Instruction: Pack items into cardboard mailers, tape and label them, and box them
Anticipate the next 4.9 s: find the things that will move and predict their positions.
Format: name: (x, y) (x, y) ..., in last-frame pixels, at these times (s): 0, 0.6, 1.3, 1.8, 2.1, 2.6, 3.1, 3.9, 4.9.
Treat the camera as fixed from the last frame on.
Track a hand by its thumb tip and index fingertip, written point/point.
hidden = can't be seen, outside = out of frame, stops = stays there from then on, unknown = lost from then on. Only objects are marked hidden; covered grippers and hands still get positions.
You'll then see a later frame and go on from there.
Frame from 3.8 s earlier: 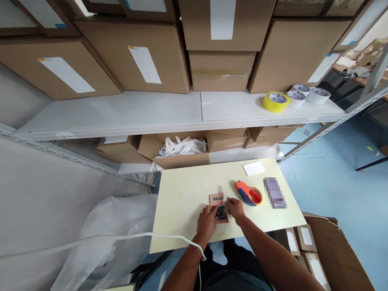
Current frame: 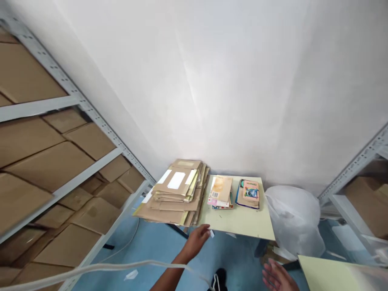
cardboard mailer box with white labels: (178, 179) (169, 180) (165, 182) (260, 225) outside outside outside outside outside
left hand: (210, 231)/(212, 227) (156, 188)/(157, 188) unknown

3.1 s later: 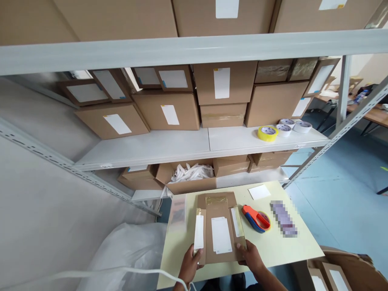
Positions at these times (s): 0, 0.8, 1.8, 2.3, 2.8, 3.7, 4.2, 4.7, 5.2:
cardboard mailer box with white labels: (218, 228) (220, 230) (220, 232) (219, 231) (216, 230) (216, 227) (221, 228) (219, 240) (217, 239)
orange and blue tape dispenser: (256, 219) (256, 219) (256, 219) (256, 219) (256, 219) (255, 215) (248, 210) (229, 232) (226, 232)
left hand: (204, 246)/(203, 244) (201, 254)/(199, 247) (205, 247)/(201, 230) (199, 233)/(192, 225) (196, 229)/(193, 221) (196, 225)/(192, 218) (200, 225)/(198, 217) (201, 240)/(197, 227) (204, 229)/(212, 231)
right hand: (237, 241)/(238, 244) (229, 202)/(233, 187) (235, 223)/(233, 206) (238, 216)/(232, 216) (232, 219)/(235, 207) (254, 224)/(254, 211) (253, 215)/(246, 203) (233, 228)/(225, 222) (229, 230)/(220, 222)

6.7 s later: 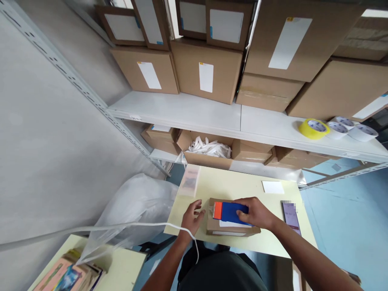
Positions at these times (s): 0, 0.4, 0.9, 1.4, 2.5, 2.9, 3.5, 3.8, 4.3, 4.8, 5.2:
cardboard mailer box with white labels: (232, 221) (237, 222) (241, 224) (243, 223) (229, 212) (230, 212) (230, 216) (231, 216) (230, 216) (229, 209) (225, 211)
orange and blue tape dispenser: (232, 213) (236, 214) (240, 215) (252, 222) (272, 222) (264, 223) (265, 215) (268, 217) stops
left hand: (206, 211)/(202, 199) (225, 237)/(218, 199) (229, 237)/(222, 201) (227, 232)/(226, 200) (227, 226)/(233, 202) (226, 223)/(236, 207) (227, 222)/(236, 207) (229, 223)/(238, 207) (234, 221)/(236, 204) (215, 207)/(206, 198) (204, 215)/(200, 209)
right hand: (239, 213)/(228, 206) (243, 214)/(232, 208) (246, 216)/(237, 211) (261, 224)/(252, 218) (279, 224)/(272, 219) (270, 224)/(266, 219) (266, 221)/(262, 211) (257, 222)/(260, 210) (242, 220)/(248, 205) (248, 217)/(252, 203) (248, 239)/(246, 222)

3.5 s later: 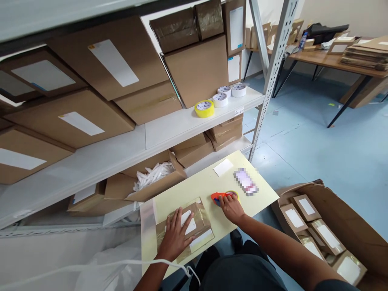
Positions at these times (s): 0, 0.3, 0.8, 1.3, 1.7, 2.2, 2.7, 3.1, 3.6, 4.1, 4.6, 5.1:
small pink book: (148, 217) (148, 217) (148, 217) (148, 217) (148, 217) (148, 217) (148, 217) (148, 217) (148, 217) (146, 214) (133, 217) (190, 218)
white foam wrapping sheet: (148, 218) (148, 218) (148, 218) (148, 218) (148, 218) (148, 218) (148, 218) (148, 218) (148, 218) (146, 215) (133, 217) (190, 218)
cardboard mailer box with white labels: (185, 229) (186, 228) (184, 229) (174, 227) (188, 224) (182, 219) (182, 223) (181, 221) (181, 221) (181, 221) (179, 226) (182, 221)
left hand: (193, 233)/(192, 214) (195, 233)/(193, 213) (194, 229)/(190, 212) (161, 235)/(156, 232) (169, 246)/(169, 240) (174, 238)/(171, 236) (165, 242)/(164, 242) (159, 234)/(157, 230) (149, 223)/(146, 225) (153, 218)/(147, 219) (140, 217)/(134, 213) (176, 232)/(183, 219)
right hand: (224, 204)/(219, 197) (218, 210)/(216, 198) (201, 221)/(203, 203) (195, 218)/(197, 202) (217, 231)/(211, 217) (209, 226)/(206, 212) (215, 225)/(208, 213) (216, 213)/(211, 209) (195, 221)/(191, 217) (194, 221)/(193, 211) (189, 230)/(195, 220) (203, 211)/(204, 214)

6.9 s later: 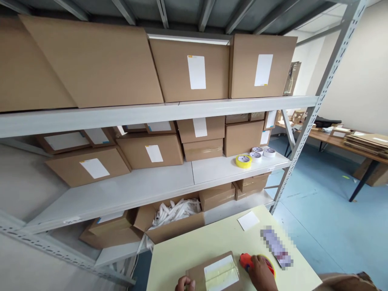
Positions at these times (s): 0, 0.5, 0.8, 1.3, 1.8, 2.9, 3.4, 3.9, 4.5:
cardboard mailer box with white labels: (215, 280) (216, 282) (217, 282) outside outside outside (209, 288) (212, 280) (187, 283)
orange and blue tape dispenser: (255, 265) (251, 257) (232, 268) (232, 275) (229, 279) (215, 283) (213, 282) (234, 269) (228, 278)
right hand: (250, 266)/(247, 264) (251, 260)/(253, 259) (234, 273)/(237, 272) (230, 282)/(232, 279) (226, 283)/(228, 279) (206, 290)/(217, 281) outside/(215, 280) (230, 273)/(236, 268) (227, 281)/(234, 278)

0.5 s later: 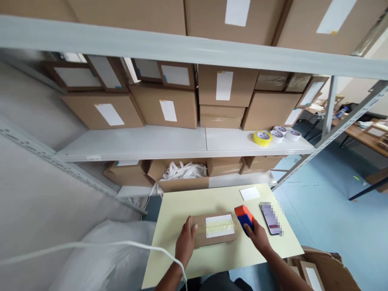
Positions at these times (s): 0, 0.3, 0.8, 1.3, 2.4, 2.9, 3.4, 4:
cardboard mailer box with white labels: (213, 230) (214, 230) (208, 236) (208, 236) (208, 236) (208, 232) (211, 228) (191, 225)
orange and blue tape dispenser: (246, 220) (230, 224) (228, 229) (224, 231) (212, 230) (211, 229) (230, 225) (223, 229)
left hand: (194, 224)/(191, 217) (195, 224)/(193, 215) (204, 225)/(210, 230) (191, 228)/(196, 232) (181, 239)/(181, 234) (199, 244)/(184, 222) (206, 245)/(200, 215) (208, 250)/(210, 214)
right hand: (247, 222)/(248, 222) (234, 229)/(235, 228) (227, 234)/(228, 232) (224, 234)/(225, 231) (206, 234)/(215, 230) (202, 235)/(214, 229) (228, 228)/(233, 225) (224, 232)/(230, 231)

